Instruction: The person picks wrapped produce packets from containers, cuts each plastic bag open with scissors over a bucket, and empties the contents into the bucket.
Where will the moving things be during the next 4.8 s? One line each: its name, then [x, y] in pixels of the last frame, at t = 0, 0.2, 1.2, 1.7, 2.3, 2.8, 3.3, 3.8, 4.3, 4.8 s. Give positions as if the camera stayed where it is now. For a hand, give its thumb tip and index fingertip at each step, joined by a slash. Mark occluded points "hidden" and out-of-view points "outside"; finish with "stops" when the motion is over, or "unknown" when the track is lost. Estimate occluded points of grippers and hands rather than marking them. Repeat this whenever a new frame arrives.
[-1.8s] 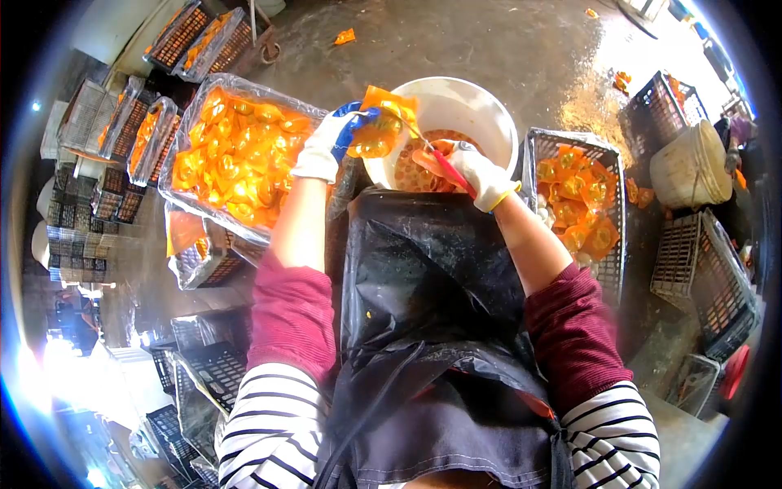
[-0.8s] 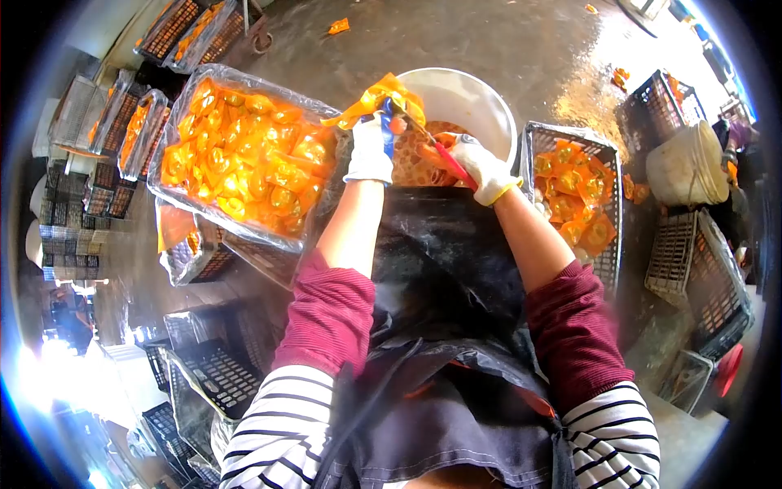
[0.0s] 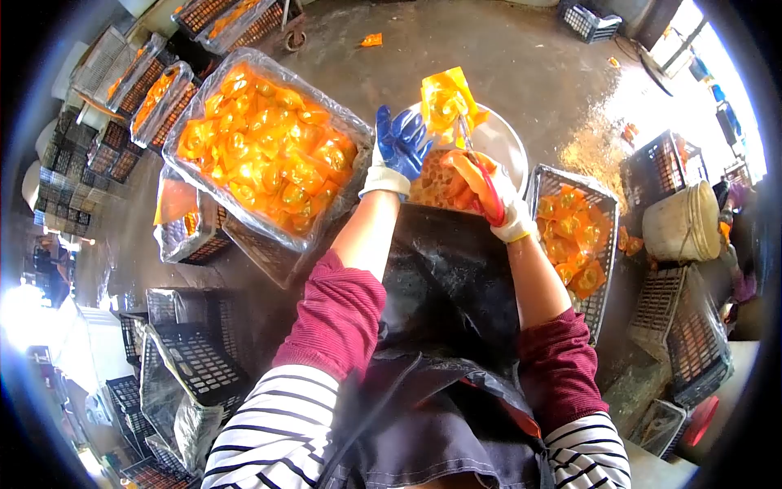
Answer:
red-handled scissors: [473, 159] [473, 158] [465, 172] [454, 175] [457, 168] [464, 163] [462, 166] [459, 171] [466, 166] [459, 169]
orange plastic food packet: [448, 101] [441, 103] [413, 126] [424, 125] [430, 126] [446, 122] [439, 129] [435, 136] [438, 129] [430, 132]
left hand: [388, 112]/[415, 108] [402, 103]/[433, 102] [390, 117]/[397, 113] [397, 113]/[412, 109] [409, 115]/[419, 116] [434, 131]/[431, 113] [424, 133]/[430, 119] [409, 148]/[409, 144] [435, 124]/[433, 118] [420, 125]/[424, 124]
right hand: [465, 167]/[453, 162] [466, 169]/[455, 160] [456, 175]/[454, 169] [441, 181]/[436, 172] [446, 175]/[443, 166] [452, 172]/[453, 161] [451, 169]/[453, 163] [455, 175]/[458, 171] [459, 171]/[452, 165] [448, 174]/[447, 174]

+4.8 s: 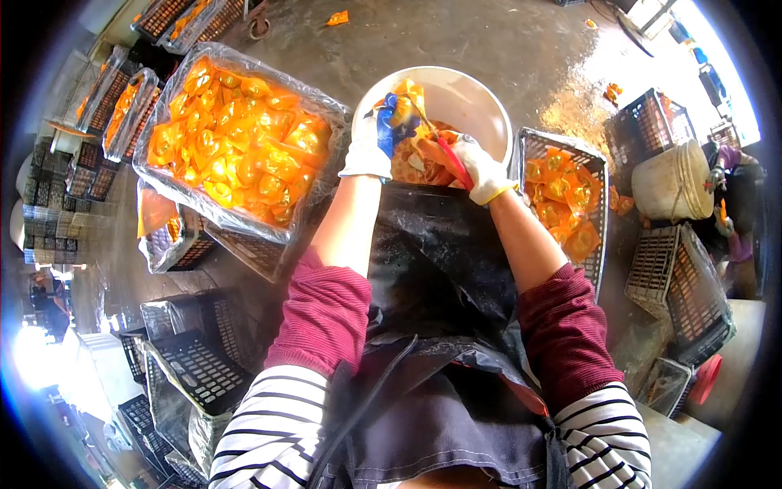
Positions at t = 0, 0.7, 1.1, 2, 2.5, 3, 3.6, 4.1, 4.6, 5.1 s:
red-handled scissors: [439, 139] [439, 144] [434, 144] [435, 142] [433, 145] [433, 146] [433, 148] [436, 146] [451, 126] [522, 150]
orange plastic food packet: [404, 104] [406, 103] [400, 104] [398, 101] [395, 101] [396, 102] [395, 103] [389, 104] [415, 77] hidden
left hand: [392, 98]/[397, 96] [386, 91]/[399, 87] [385, 92]/[392, 90] [386, 94]/[391, 95] [387, 94]/[392, 93] [390, 98]/[391, 94] [390, 93]/[395, 91] [408, 116]/[392, 101] [410, 108]/[408, 91] [368, 94]/[383, 92]
right hand: [427, 146]/[427, 146] [424, 147]/[424, 146] [418, 148]/[418, 146] [426, 143]/[421, 137] [426, 144]/[420, 143] [427, 146]/[421, 139] [434, 143]/[425, 139] [428, 144]/[423, 143] [442, 136]/[440, 121] [550, 133]/[531, 127]

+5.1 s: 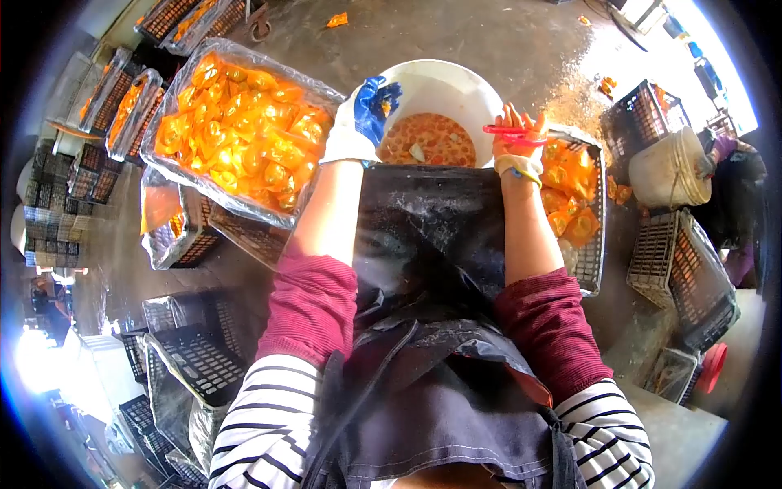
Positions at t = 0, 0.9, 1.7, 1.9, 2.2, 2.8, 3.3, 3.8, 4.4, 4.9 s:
red-handled scissors: [518, 133] [494, 134] [498, 101] [497, 103] [500, 118] [500, 116] [496, 107] [499, 108] [498, 108] [485, 115]
pale eggshell piece: [417, 152] hidden hidden hidden hidden hidden hidden hidden hidden [576, 112]
left hand: [370, 82]/[384, 80] [564, 82]/[568, 78] [412, 155]/[413, 155] [426, 134]/[423, 135] [443, 41]/[447, 41] [446, 127]/[434, 123] [434, 165]/[435, 166] [454, 134]/[452, 129] [430, 96]/[438, 100] [580, 110]/[565, 92]
right hand: [543, 115]/[525, 112] [523, 101]/[512, 92] [510, 88]/[497, 80] [510, 89]/[497, 84] [513, 100]/[498, 94] [514, 103]/[494, 96] [510, 93]/[489, 88] [510, 89]/[487, 87] [512, 93]/[486, 85] [502, 107]/[482, 102]

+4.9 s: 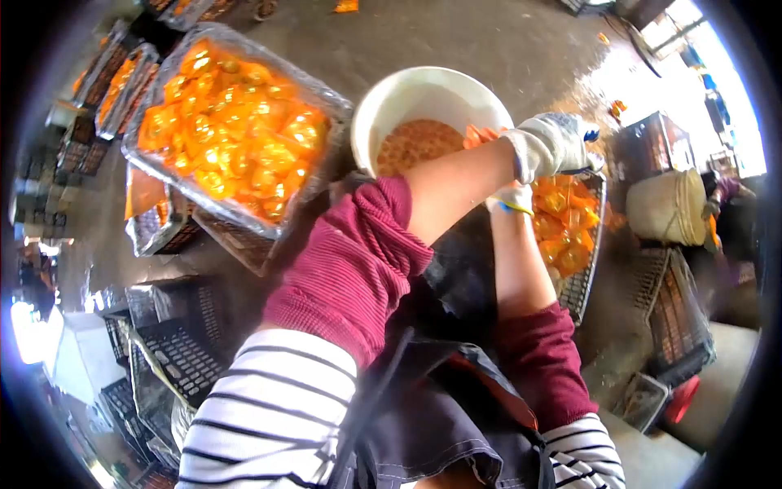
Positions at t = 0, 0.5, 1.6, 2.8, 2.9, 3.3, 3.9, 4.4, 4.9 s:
red-handled scissors: [495, 145] [481, 149] [490, 141] [432, 158] [435, 154] [443, 145] stops
orange plastic food packet: hidden hidden [287, 89] [392, 97] [395, 94] [404, 86] [415, 89] [414, 89] [426, 102]
left hand: [599, 162]/[586, 135] [273, 171]/[269, 137] [302, 92]/[285, 81] [368, 86]/[377, 85] [371, 84]/[383, 86] [406, 93]/[406, 86] [420, 110]/[413, 93] [412, 110]/[402, 90] [409, 120]/[406, 103]
right hand: [515, 137]/[493, 127] [494, 125]/[478, 122] [481, 129]/[472, 128] [424, 165]/[417, 152] [429, 167]/[422, 151] [431, 148]/[428, 145] [439, 145]/[437, 144] [438, 146]/[437, 144] [446, 140]/[444, 135]

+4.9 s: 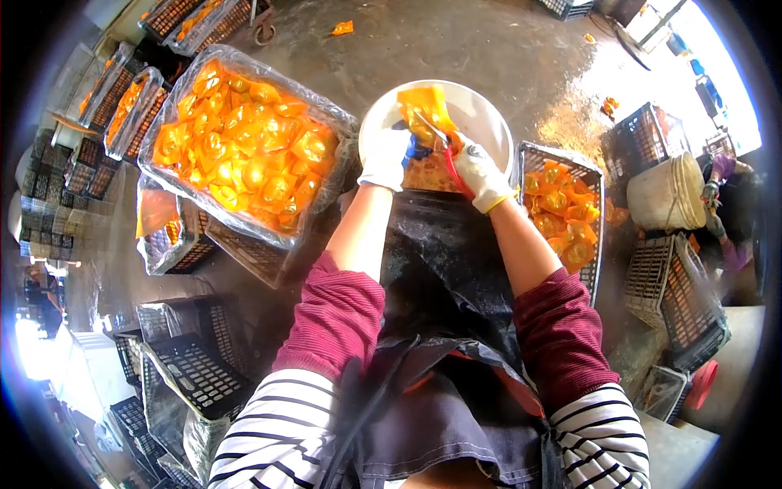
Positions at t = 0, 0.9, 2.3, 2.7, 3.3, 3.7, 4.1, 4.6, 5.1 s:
red-handled scissors: [447, 149] [451, 152] [507, 151] [488, 143] [481, 144] [474, 143] [444, 157] [448, 151] [442, 154]
orange plastic food packet: [425, 112] [425, 110] [556, 168] hidden hidden hidden hidden hidden hidden
orange plastic food packet: hidden hidden hidden [313, 130] [266, 156] [347, 122] [391, 120] [407, 121] [382, 120]
left hand: [411, 130]/[407, 115] [416, 107]/[415, 101] [300, 143]/[295, 138] [322, 164]/[329, 140] [242, 140]/[265, 130] [340, 100]/[348, 89] [368, 95]/[390, 87] [389, 102]/[405, 97] [356, 108]/[371, 100]
right hand: [447, 144]/[444, 140] [438, 155]/[434, 153] [524, 123]/[500, 127] [491, 122]/[475, 122] [475, 134]/[462, 130] [466, 139]/[455, 136] [431, 158]/[426, 150] [439, 156]/[435, 151] [428, 161]/[431, 148]

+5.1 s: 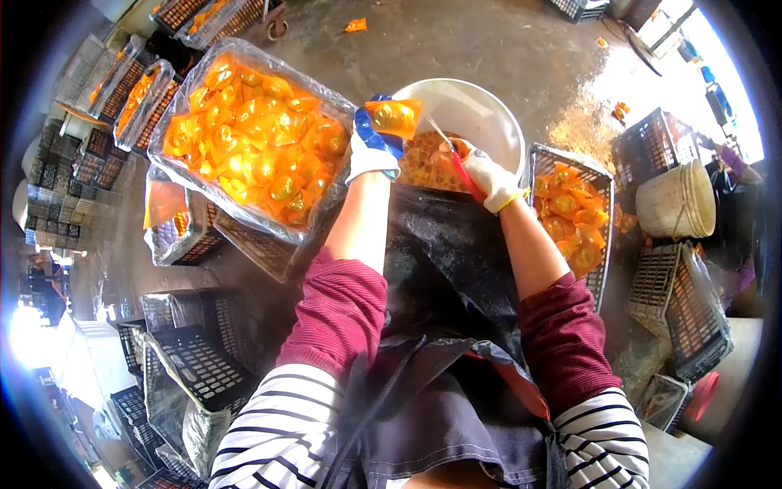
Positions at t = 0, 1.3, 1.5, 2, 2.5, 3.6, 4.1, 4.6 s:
red-handled scissors: [453, 153] [456, 148] [457, 149] [456, 150] [457, 150] [459, 149] [457, 149] [516, 145]
orange plastic food packet: [395, 117] [421, 114] [423, 115] [427, 118] [433, 116] [429, 115] [429, 111] [573, 119]
left hand: [368, 104]/[383, 97] [402, 99]/[407, 101] [410, 102]/[406, 109] [415, 112]/[407, 109] [421, 123]/[418, 123] [428, 112]/[424, 105] [425, 111]/[422, 105] [296, 152]/[294, 153]
right hand: [440, 159]/[442, 147] [444, 149]/[445, 146] [444, 149]/[447, 146] [445, 152]/[447, 150] [448, 149]/[453, 139] [446, 151]/[444, 156] [448, 152]/[444, 148] [531, 119]/[510, 118]

